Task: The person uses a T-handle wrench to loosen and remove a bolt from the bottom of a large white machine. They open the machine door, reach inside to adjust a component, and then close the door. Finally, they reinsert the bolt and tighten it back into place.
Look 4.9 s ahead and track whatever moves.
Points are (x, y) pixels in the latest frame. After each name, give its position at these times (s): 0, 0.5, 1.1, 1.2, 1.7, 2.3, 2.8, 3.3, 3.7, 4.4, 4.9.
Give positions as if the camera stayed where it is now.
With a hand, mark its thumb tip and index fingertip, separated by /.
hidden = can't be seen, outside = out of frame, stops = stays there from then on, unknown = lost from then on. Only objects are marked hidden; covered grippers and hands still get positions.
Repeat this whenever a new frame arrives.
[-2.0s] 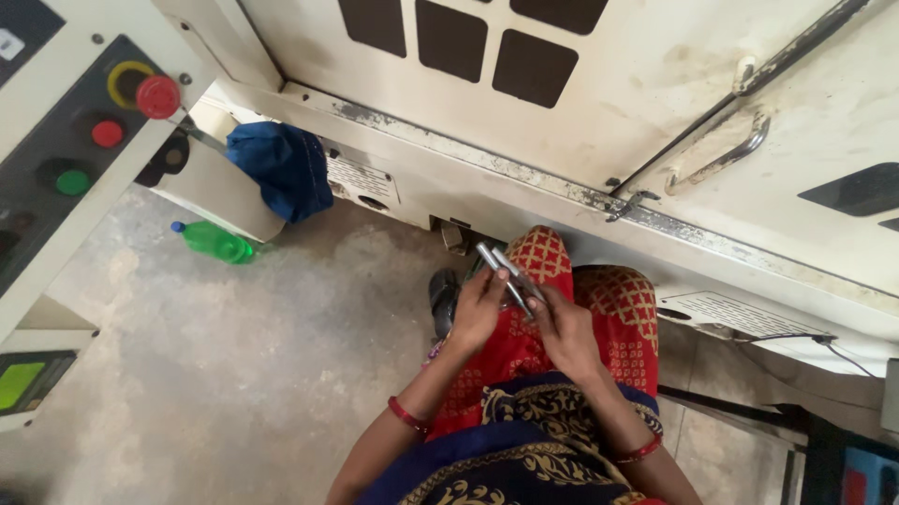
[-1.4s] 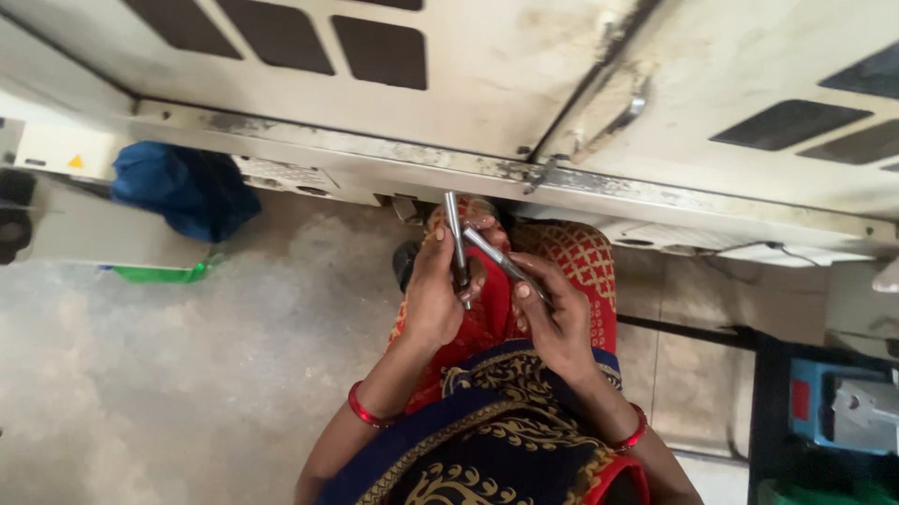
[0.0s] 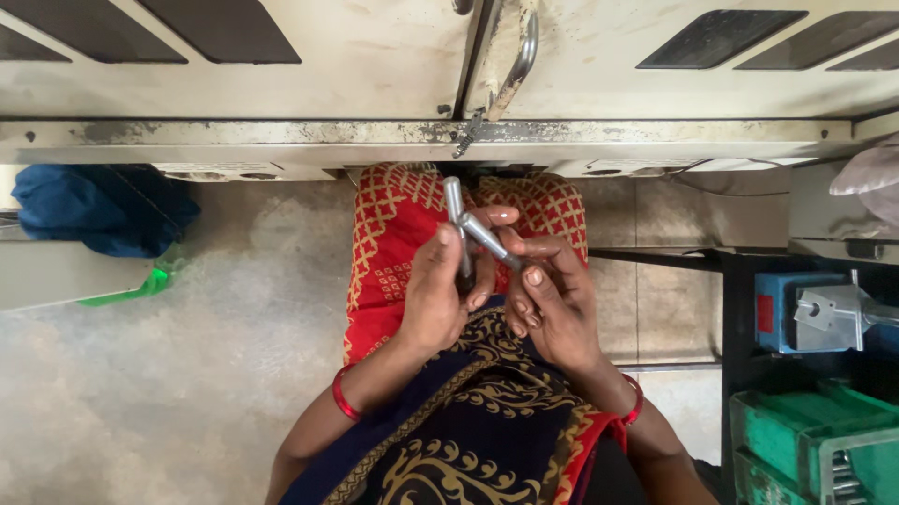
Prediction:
steel rod with polished end: (459, 230) (459, 231) (456, 234) (472, 236) (476, 242) (471, 237) (470, 240) (460, 230) (473, 249) (475, 245) (490, 259)
steel rod with polished end: (496, 247) (508, 262) (500, 265) (487, 271) (509, 242) (511, 242) (491, 219) (583, 263) (516, 277) (507, 279) (519, 272)
left hand: (443, 226)/(507, 212) (432, 221)/(502, 212) (434, 244)/(499, 246) (449, 243)/(511, 257) (449, 235)/(518, 220) (502, 248)/(516, 228) (461, 225)/(499, 199) (460, 221)/(491, 210) (455, 227)/(501, 195) (459, 248)/(518, 227) (466, 246)/(510, 195)
right hand: (536, 270)/(517, 250) (539, 295)/(535, 264) (523, 298)/(526, 278) (520, 300)/(522, 281) (547, 267)/(529, 249) (550, 272)/(535, 256) (497, 289)/(508, 258) (598, 262)/(562, 246) (523, 300)/(525, 262) (523, 306)/(524, 279) (537, 295)/(533, 268)

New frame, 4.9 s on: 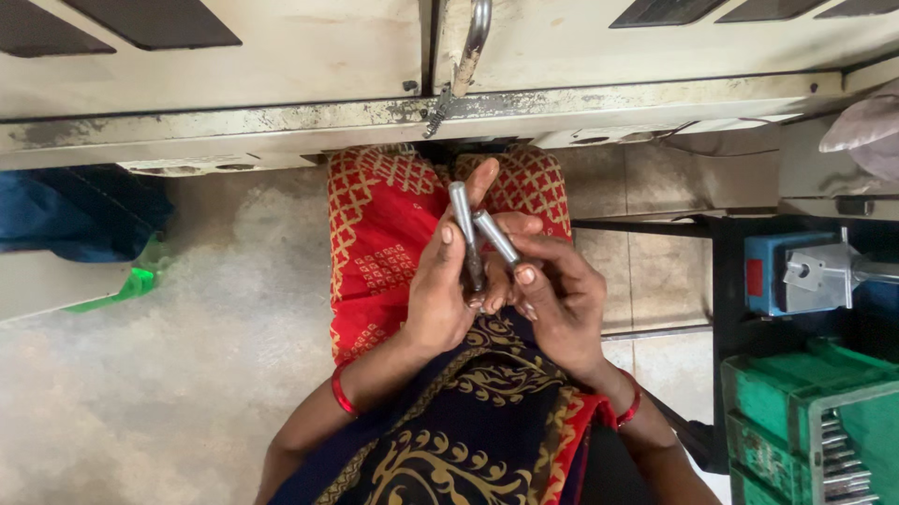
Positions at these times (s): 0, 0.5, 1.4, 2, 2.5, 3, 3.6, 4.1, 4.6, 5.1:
steel rod with polished end: (468, 237) (486, 220) (519, 262) (515, 259) (512, 263) (513, 267) (517, 267) (514, 266) (513, 265) (513, 246)
steel rod with polished end: (503, 248) (715, 268) (856, 316) (830, 310) (826, 310) (835, 305) (839, 301) (843, 298) (849, 295) (634, 262)
left hand: (439, 226)/(487, 167) (485, 234)/(506, 183) (512, 250)/(528, 242) (511, 256)/(524, 245) (508, 264)/(516, 248) (508, 267)/(515, 254) (511, 268)/(520, 253) (507, 267)/(516, 253) (505, 267)/(516, 253) (515, 216)/(531, 228)
right hand: (523, 270)/(518, 243) (696, 295)/(677, 272) (837, 300)/(849, 301) (794, 299)/(810, 302) (791, 298)/(803, 305) (800, 292)/(812, 300) (806, 290)/(818, 298) (807, 287)/(820, 295) (808, 287)/(834, 290) (608, 278)/(609, 268)

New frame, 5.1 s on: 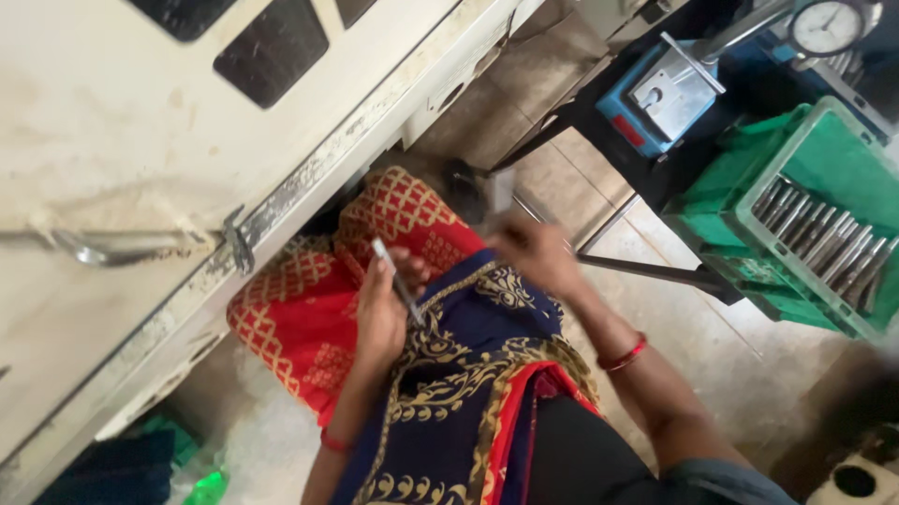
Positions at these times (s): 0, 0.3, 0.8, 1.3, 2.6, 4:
steel rod with polished end: (399, 282) (416, 282) (713, 118) (700, 110) (697, 101) (476, 228)
steel rod with polished end: (506, 210) (427, 272) (393, 298) (391, 302) (393, 305) (421, 279)
left hand: (379, 260)/(403, 254) (409, 261)/(424, 247) (369, 270)/(388, 263) (369, 274)/(386, 268) (371, 276)/(388, 272) (406, 254)/(420, 234)
right hand: (494, 241)/(493, 229) (435, 292)/(433, 274) (682, 122)/(692, 113) (676, 117)/(698, 110) (685, 97)/(696, 100) (480, 254)/(471, 239)

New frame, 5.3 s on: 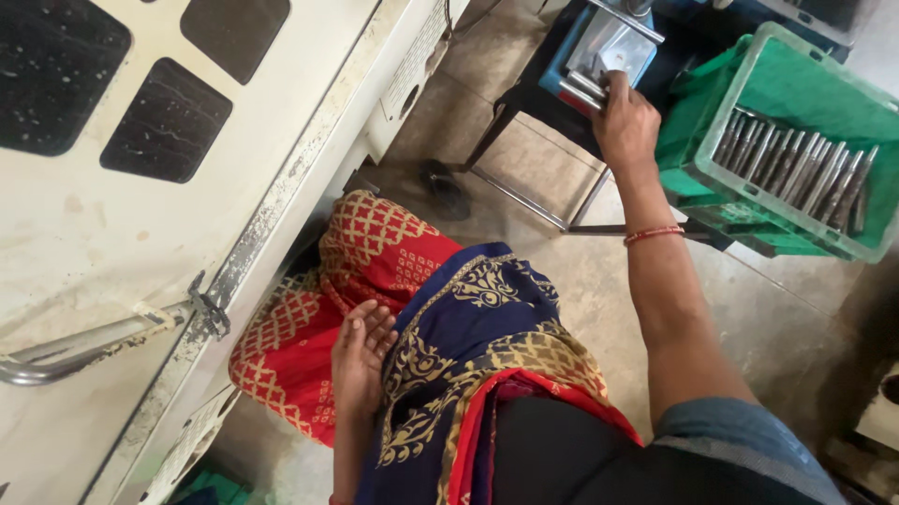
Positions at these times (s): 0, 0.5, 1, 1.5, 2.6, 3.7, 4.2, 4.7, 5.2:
steel rod with polished end: (590, 98) (407, 347) (376, 307) (357, 344) (353, 349) (351, 358) (345, 356) (358, 359) (394, 308)
steel rod with polished end: (594, 87) (421, 349) (392, 290) (367, 306) (355, 317) (360, 325) (350, 345) (363, 326) (400, 294)
slotted metal gauge plate: (603, 67) (383, 323) (346, 341) (349, 346) (356, 344) (371, 340) (382, 340) (394, 321) (419, 330)
left hand: (356, 319)/(371, 303) (383, 313)/(408, 299) (333, 321)/(352, 310) (331, 326)/(357, 319) (330, 329)/(357, 324) (329, 337)/(357, 333) (334, 334)/(352, 323) (344, 333)/(366, 327) (369, 322)/(364, 298)
right hand: (595, 104)/(605, 80) (425, 326)/(397, 325) (389, 316)/(375, 297) (369, 343)/(363, 333) (366, 347)/(357, 329) (364, 361)/(363, 342) (364, 359)/(332, 344) (366, 367)/(362, 344) (394, 317)/(399, 312)

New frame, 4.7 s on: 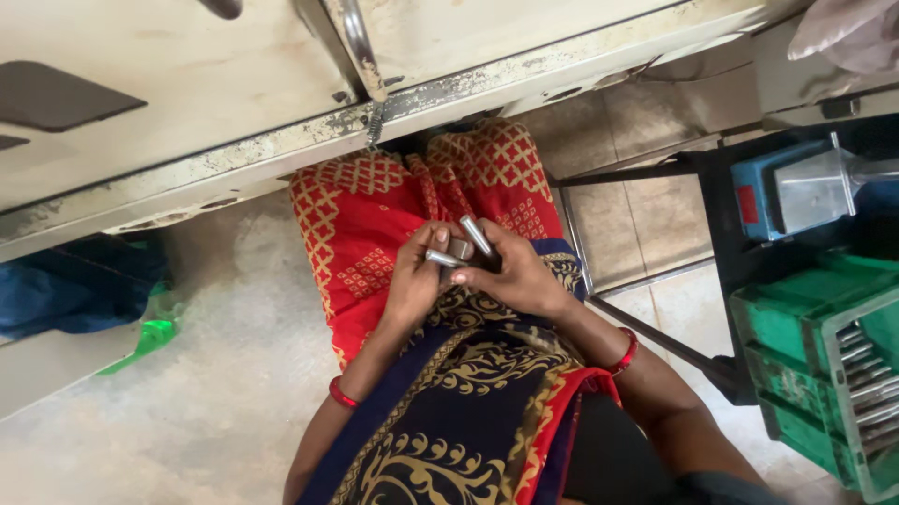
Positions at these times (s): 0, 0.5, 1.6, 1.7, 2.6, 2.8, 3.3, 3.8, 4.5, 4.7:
steel rod with polished end: (451, 262) (492, 244) (725, 207) (711, 212) (771, 287) (894, 356) hidden hidden hidden hidden
steel rod with polished end: (479, 240) (506, 238) (729, 200) (714, 204) (776, 279) outside hidden hidden hidden hidden
slotted metal gauge plate: (458, 252) (473, 277) (809, 171) stops
left hand: (442, 230)/(460, 241) (479, 239)/(485, 216) (475, 253)/(485, 248) (476, 255)/(486, 248) (476, 253)/(484, 247) (467, 237)/(474, 232) (443, 230)/(445, 218) (457, 228)/(460, 212) (450, 231)/(452, 217) (448, 226)/(450, 216)
right hand: (455, 274)/(463, 253) (490, 252)/(488, 250) (757, 182)/(751, 175) (741, 190)/(732, 185) (778, 269)/(783, 265) (875, 324)/outside outside outside outside outside/(895, 325)

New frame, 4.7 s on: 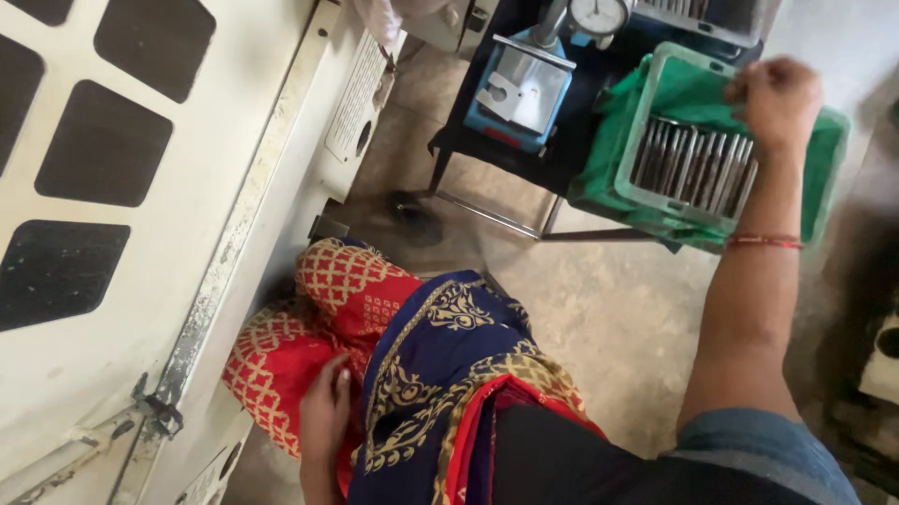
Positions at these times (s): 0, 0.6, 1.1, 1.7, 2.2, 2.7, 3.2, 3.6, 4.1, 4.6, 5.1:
steel rod: hidden hidden hidden hidden (704, 118) (737, 111) (654, 183) (328, 414) (339, 409) (294, 419) (256, 473)
steel rod: hidden hidden hidden hidden (714, 119) (745, 105) (657, 168) (345, 405) (353, 399) (306, 413) (312, 416)
left hand: (343, 370)/(343, 355) (336, 372)/(333, 358) (339, 369)/(334, 353) (341, 370)/(337, 356) (340, 374)/(337, 360) (342, 378)/(337, 364) (344, 377)/(336, 361) (343, 396)/(323, 370) (349, 395)/(345, 379) (286, 422)/(291, 394) (276, 468)/(269, 433)
right hand: (755, 71)/(745, 74) (722, 148)/(798, 132) (718, 146)/(784, 107) (676, 163)/(693, 95) (686, 131)/(703, 125) (742, 97)/(734, 93) (640, 186)/(605, 177) (325, 439)/(297, 424) (314, 469)/(282, 457) (353, 442)/(302, 501) (308, 451)/(297, 442)

